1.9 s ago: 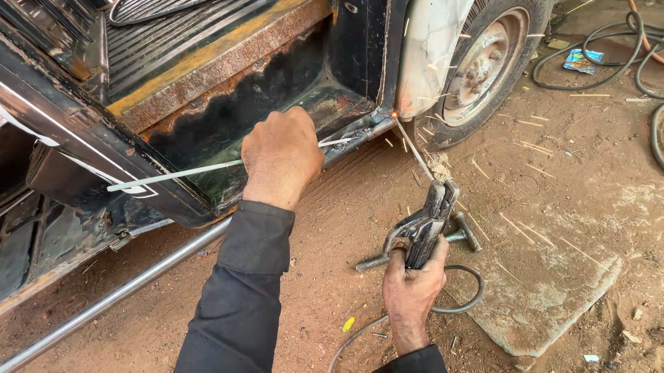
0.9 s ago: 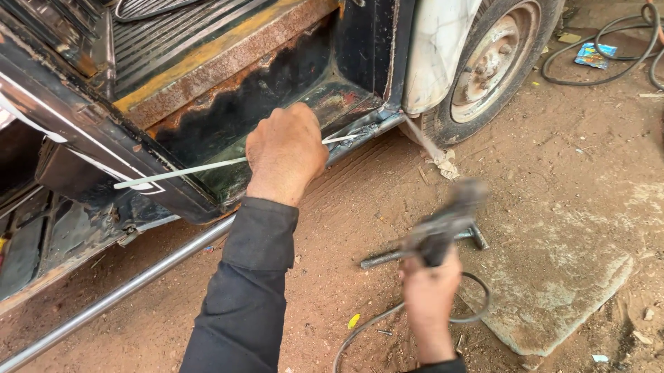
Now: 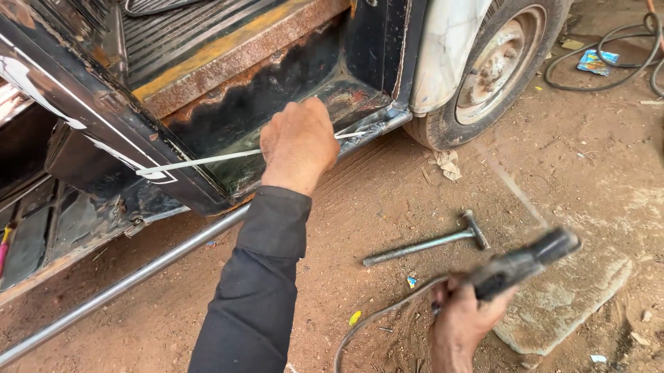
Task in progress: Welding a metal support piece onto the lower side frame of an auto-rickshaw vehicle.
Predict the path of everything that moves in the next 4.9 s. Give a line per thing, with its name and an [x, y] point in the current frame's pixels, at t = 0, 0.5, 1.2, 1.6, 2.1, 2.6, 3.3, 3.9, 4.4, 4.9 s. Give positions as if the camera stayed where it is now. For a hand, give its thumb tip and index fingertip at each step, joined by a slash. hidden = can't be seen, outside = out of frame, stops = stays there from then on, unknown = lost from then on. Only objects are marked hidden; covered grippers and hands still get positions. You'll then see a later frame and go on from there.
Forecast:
welding electrode holder with electrode: [510, 269] [454, 266] [523, 251] [485, 271] [426, 257] [466, 289] [476, 260] [545, 258] [292, 224] [280, 218]
long pale welding filler rod: [251, 152] [259, 152] [256, 150] [251, 149] [251, 143] [254, 147] [257, 142] [202, 269] [90, 369] [98, 350]
left hand: [326, 145]/[317, 127] [331, 127]/[325, 122] [328, 129]/[325, 122] [324, 139]/[318, 122] [328, 135]/[319, 118] [329, 138]/[323, 121] [328, 128]/[323, 113] [257, 222]/[263, 200] [125, 297]/[139, 279] [139, 287]/[147, 285]
right hand: [460, 266]/[497, 257] [422, 265]/[428, 258] [476, 258]/[554, 254] [493, 242]/[495, 249] [438, 231]/[429, 247] [455, 268]/[448, 279] [440, 282]/[445, 274] [508, 240]/[526, 249] [321, 247]/[296, 183] [308, 246]/[286, 171]

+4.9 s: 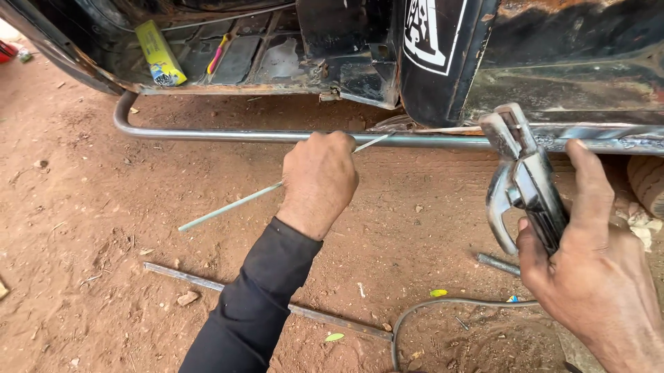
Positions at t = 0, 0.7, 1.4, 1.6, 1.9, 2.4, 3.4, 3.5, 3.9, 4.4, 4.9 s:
welding electrode holder with electrode: [531, 186] [530, 184] [529, 185] [530, 184] [531, 180] outside outside outside outside outside outside
long pale welding filler rod: [282, 183] [283, 184] [281, 186] [281, 188] [282, 186] [374, 176] [538, 127] [538, 127] [521, 133] stops
left hand: [339, 156]/[341, 159] [341, 160]/[346, 151] [340, 161]/[345, 151] [341, 162]/[343, 152] [341, 159]/[344, 149] [444, 140]/[455, 123] [628, 154]/[633, 135] [625, 154]/[631, 136] [616, 155]/[619, 144] [619, 160]/[623, 143] [619, 156]/[620, 134]
right hand: [538, 231]/[599, 148] [534, 235]/[588, 153] [529, 230]/[584, 154] [530, 229]/[584, 154] [536, 226]/[585, 152] outside [645, 329]/outside [630, 321]/outside [614, 305]/outside [616, 304]/outside [613, 310]/outside

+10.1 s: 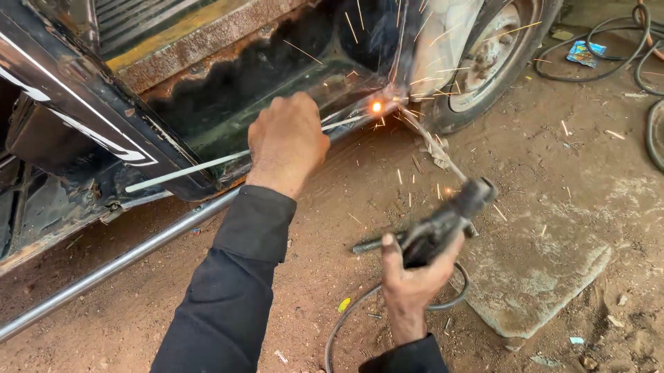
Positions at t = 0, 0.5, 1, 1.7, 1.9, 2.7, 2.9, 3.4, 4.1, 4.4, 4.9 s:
welding electrode holder with electrode: [441, 226] [435, 219] [431, 215] [442, 224] [436, 218] stops
right hand: [390, 235]/[448, 211] [383, 234]/[453, 211] [382, 233]/[444, 206] [391, 232]/[451, 209] [389, 232]/[452, 206] [383, 231]/[440, 205] [383, 231]/[439, 205] [390, 232]/[454, 207] [384, 230]/[436, 205] [385, 231]/[435, 204] [386, 232]/[441, 207]

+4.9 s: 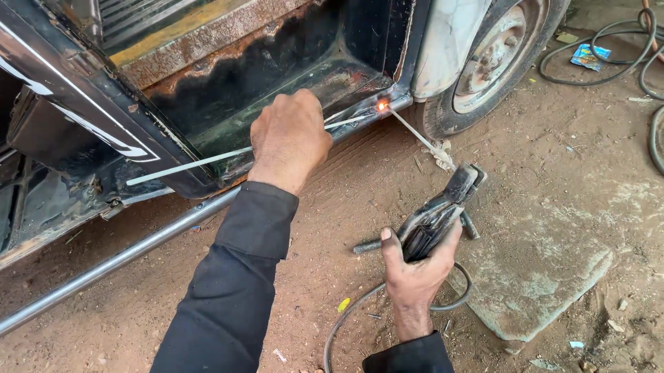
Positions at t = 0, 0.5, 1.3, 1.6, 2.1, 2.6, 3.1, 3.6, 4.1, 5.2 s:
right hand: [389, 231]/[444, 206] [387, 229]/[438, 205] [397, 232]/[460, 208] [386, 232]/[450, 205] [385, 229]/[443, 201] [389, 231]/[451, 204] [392, 232]/[460, 209] [382, 230]/[446, 201] [387, 229]/[446, 202] [389, 227]/[438, 201]

